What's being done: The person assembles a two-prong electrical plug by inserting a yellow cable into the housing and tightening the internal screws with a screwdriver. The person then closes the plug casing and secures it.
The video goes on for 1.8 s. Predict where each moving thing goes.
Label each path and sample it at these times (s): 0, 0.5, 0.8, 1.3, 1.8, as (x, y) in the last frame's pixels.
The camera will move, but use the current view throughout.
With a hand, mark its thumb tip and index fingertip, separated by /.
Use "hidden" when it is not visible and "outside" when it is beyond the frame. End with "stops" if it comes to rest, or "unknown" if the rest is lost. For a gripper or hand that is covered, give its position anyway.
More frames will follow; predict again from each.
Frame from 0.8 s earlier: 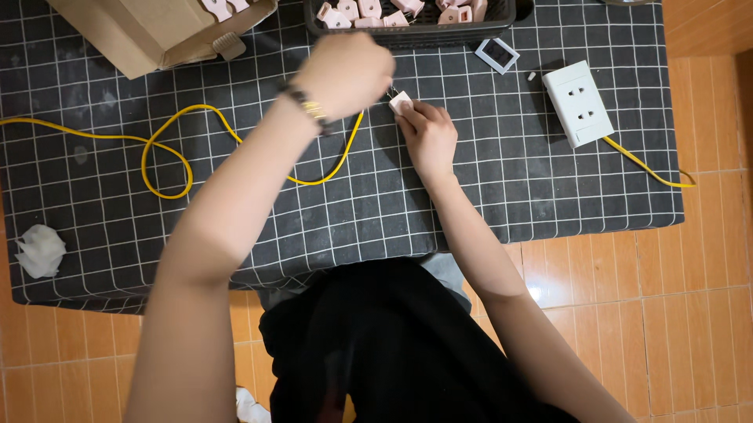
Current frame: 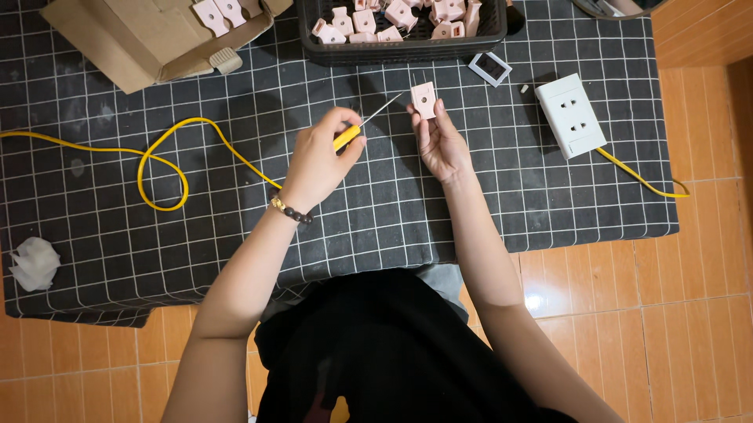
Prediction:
pink two-prong plug: (424, 100) (420, 106) (417, 107) (404, 106) (403, 105)
left hand: (361, 137)/(358, 122) (368, 141)/(370, 126) (367, 141)/(365, 128) (364, 134)/(350, 136) (355, 130)/(346, 118)
right hand: (436, 97)/(418, 101) (429, 107)/(416, 104) (428, 108)/(417, 101) (407, 116)/(409, 103) (404, 112)/(407, 101)

